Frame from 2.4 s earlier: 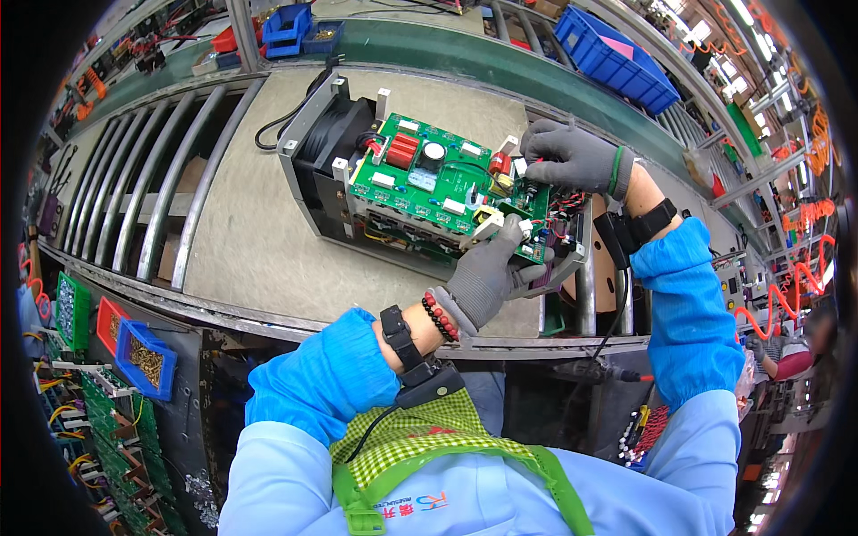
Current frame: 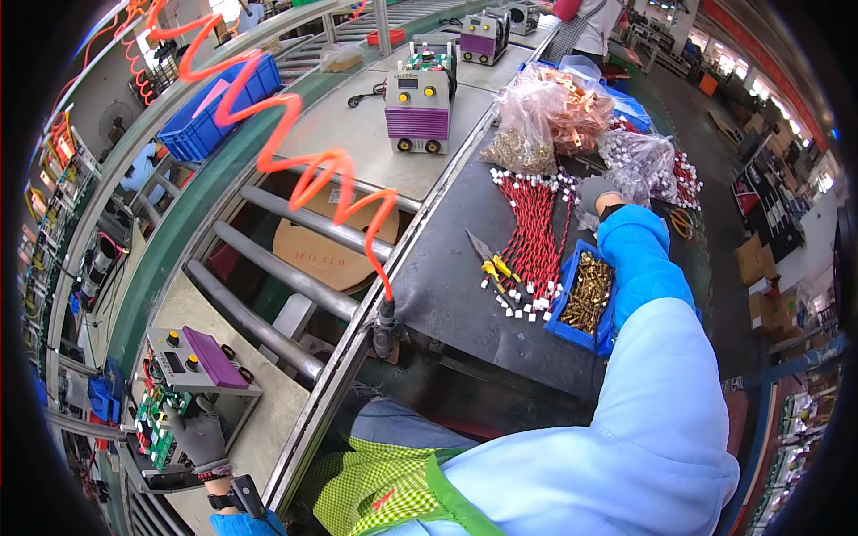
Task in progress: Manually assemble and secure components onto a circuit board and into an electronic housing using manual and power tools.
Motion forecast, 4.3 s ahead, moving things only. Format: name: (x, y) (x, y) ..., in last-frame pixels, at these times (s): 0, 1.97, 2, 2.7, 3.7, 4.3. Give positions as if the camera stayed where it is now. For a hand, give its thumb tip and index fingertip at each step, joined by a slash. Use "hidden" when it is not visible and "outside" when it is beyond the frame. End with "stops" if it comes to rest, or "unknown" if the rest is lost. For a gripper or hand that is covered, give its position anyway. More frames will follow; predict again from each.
red and black twisted wire with white connectors: hidden hidden hidden hidden (275, 511) (258, 452)
purple twisted wire: hidden hidden hidden hidden (224, 462) (209, 393)
left hand: (174, 408)/(174, 388) (248, 408)/(263, 405) (254, 407)/(268, 404) (256, 425)/(268, 413) (212, 458)/(234, 456) (200, 399)/(212, 388)
right hand: (585, 200)/(583, 194) (548, 195)/(554, 189) (547, 198)/(554, 189) (622, 67)/(629, 60) (225, 463)/(218, 459) (189, 376)/(180, 375)

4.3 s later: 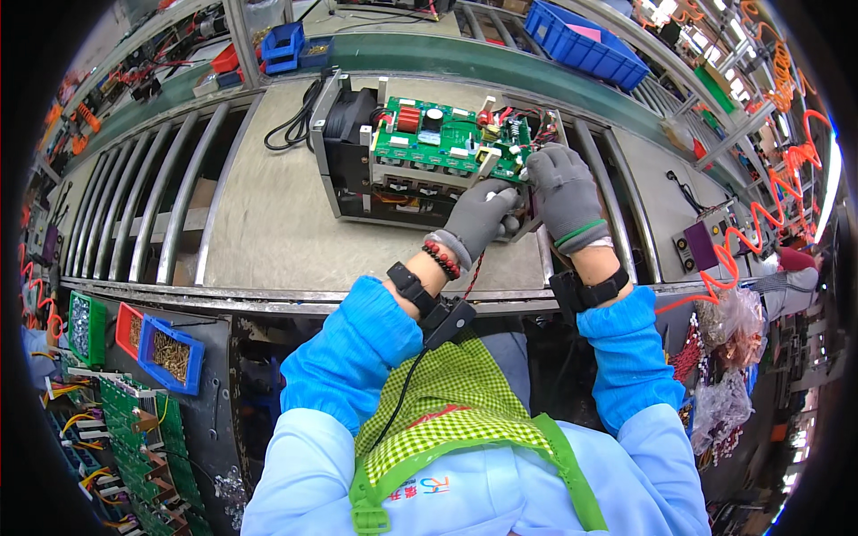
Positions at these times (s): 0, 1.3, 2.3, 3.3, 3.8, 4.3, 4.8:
red and black twisted wire with white connectors: (476, 272) (428, 324) (414, 307) (416, 307) (464, 318) (498, 236) (553, 268)
purple twisted wire: (531, 201) (527, 234) (525, 189) (537, 178) hidden hidden hidden
left hand: (513, 191)/(520, 198) (469, 264)/(478, 261) (428, 227)/(434, 234) (430, 230)/(435, 222) (453, 198)/(490, 196) (473, 211)/(486, 223) (501, 191)/(506, 195)
right hand: (536, 173)/(530, 160) (512, 273)/(509, 266) (492, 179)/(494, 178) (476, 169)/(480, 160) (465, 272)/(471, 223) (503, 238)/(500, 228) (530, 168)/(529, 158)

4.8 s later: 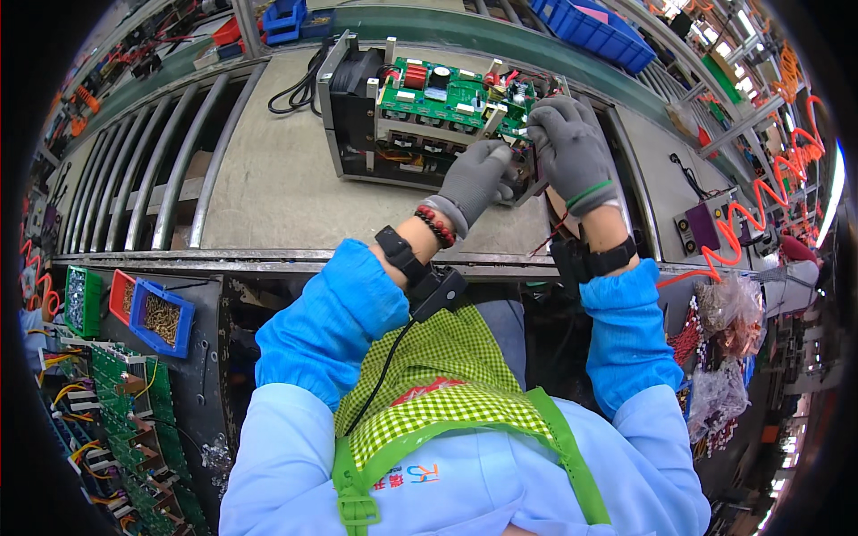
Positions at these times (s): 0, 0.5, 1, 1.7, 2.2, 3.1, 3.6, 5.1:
open welding machine chassis with green circuit board: (440, 117) (440, 117) (440, 117) (440, 117) (440, 117) (436, 114) (427, 137) (467, 134)
red and black twisted wire with white connectors: (555, 230) (546, 200) (541, 231) (516, 180) (517, 193) (407, 64) stops
left hand: (504, 149)/(509, 156) (522, 152)/(526, 159) (515, 152)/(518, 158) (499, 234)/(490, 236) (494, 205)/(493, 193) (360, 176)/(352, 184) (341, 127)/(345, 134) (341, 96)/(362, 108)
right hand: (533, 127)/(532, 117) (526, 122)/(528, 114) (520, 129)/(515, 123) (586, 225)/(582, 211) (514, 150)/(515, 118) (559, 123)/(538, 129) (513, 270)/(489, 248) (488, 241)/(488, 219)

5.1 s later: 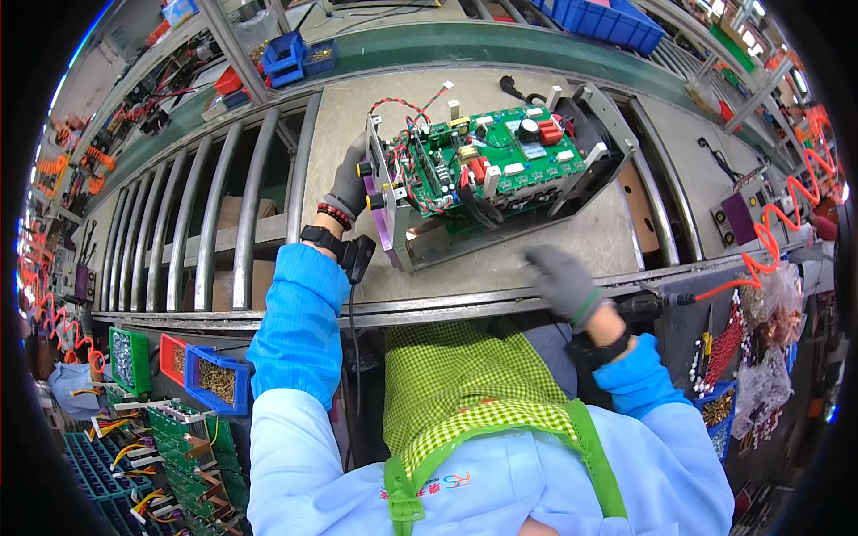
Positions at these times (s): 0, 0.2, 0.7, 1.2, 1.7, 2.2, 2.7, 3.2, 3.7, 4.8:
open welding machine chassis with green circuit board: (493, 172) (509, 171) (508, 174) (517, 176) (517, 176) (502, 169) (484, 171) (452, 174) (440, 176) (440, 176)
left hand: (356, 140)/(381, 149) (375, 138)/(391, 142) (393, 154)/(401, 142) (370, 222)/(371, 225) (476, 249)/(482, 258) (479, 225)/(472, 215) (466, 218)/(451, 222) (433, 222)/(422, 223) (420, 220)/(411, 223) (420, 224)/(410, 224)
right hand: (528, 275)/(526, 251) (437, 280)/(441, 248) (420, 285)/(411, 249) (478, 262)/(474, 248) (484, 259)/(485, 236) (580, 198)/(610, 174) (565, 203)/(582, 178) (544, 204)/(563, 178) (536, 205)/(549, 182) (541, 207)/(555, 180)

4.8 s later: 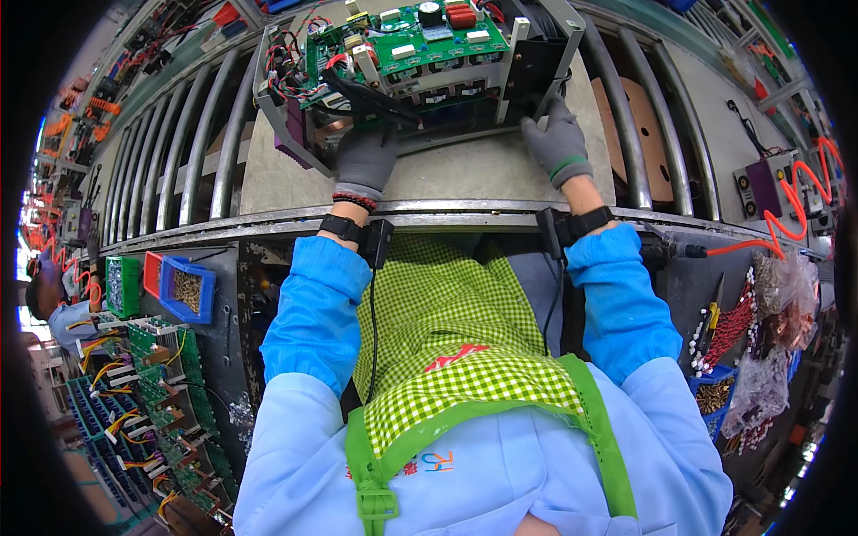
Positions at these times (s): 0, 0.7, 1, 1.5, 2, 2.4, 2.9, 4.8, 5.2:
open welding machine chassis with green circuit board: (413, 76) (422, 76) (423, 75) (428, 74) (434, 74) (452, 65) stops
gray pneumatic screwdriver: (657, 251) (657, 251) (657, 251) (657, 251) (657, 251) (657, 251) (648, 242) (543, 276) (563, 278)
small brass screw: hidden hidden hidden hidden hidden hidden hidden (493, 167) (509, 156)
left hand: (394, 128)/(385, 130) (392, 136)/(392, 129) (393, 137)/(392, 131) (398, 125)/(391, 127) (401, 125)/(388, 127) (356, 226)/(344, 200) (194, 281)/(192, 279) (481, 154)/(493, 167) (493, 139)/(506, 155)
right hand: (530, 118)/(549, 91) (408, 157)/(417, 139) (407, 158)/(419, 139) (416, 158)/(426, 138) (446, 177)/(435, 147) (633, 209)/(642, 173) (668, 270)/(681, 245) (542, 332)/(535, 317) (559, 340)/(554, 312)

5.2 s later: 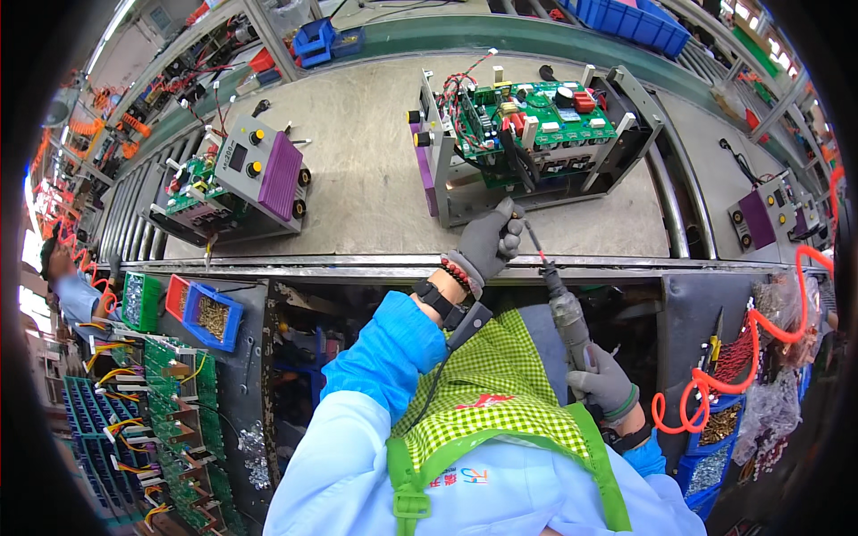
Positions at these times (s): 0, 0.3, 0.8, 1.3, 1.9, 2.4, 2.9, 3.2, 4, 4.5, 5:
open welding machine chassis with green circuit board: (534, 141) (534, 141) (534, 141) (528, 139) (515, 123) stops
gray pneumatic screwdriver: (571, 326) (571, 337) (570, 347) (590, 334) (608, 331) (619, 334) (607, 334) (595, 333) (585, 291) (582, 282) (581, 276)
small brass screw: (521, 216) (525, 229) (524, 248) (574, 216) (601, 224) (615, 228) (593, 226) (575, 219) (578, 196) hidden hidden
green and yellow ground wire: hidden hidden hidden hidden hidden hidden (565, 193) (567, 189) (557, 177) (559, 169) hidden
left hand: (508, 201)/(519, 214) (520, 208)/(530, 228) (521, 224)/(529, 244) (506, 227)/(502, 205) (553, 193)/(546, 181) (555, 177)/(541, 185) (566, 212)/(563, 223) (569, 202)/(570, 206) (564, 189)/(559, 199) (564, 184)/(550, 183) (566, 183)/(555, 182)
right hand: (568, 378)/(563, 354) (567, 389)/(567, 363) (563, 397)/(573, 372) (584, 387)/(572, 373) (599, 379)/(591, 366) (610, 380)/(601, 365) (603, 383)/(594, 367) (593, 380)/(585, 367) (576, 328)/(571, 325) (575, 305)/(568, 313) (582, 288)/(563, 305)

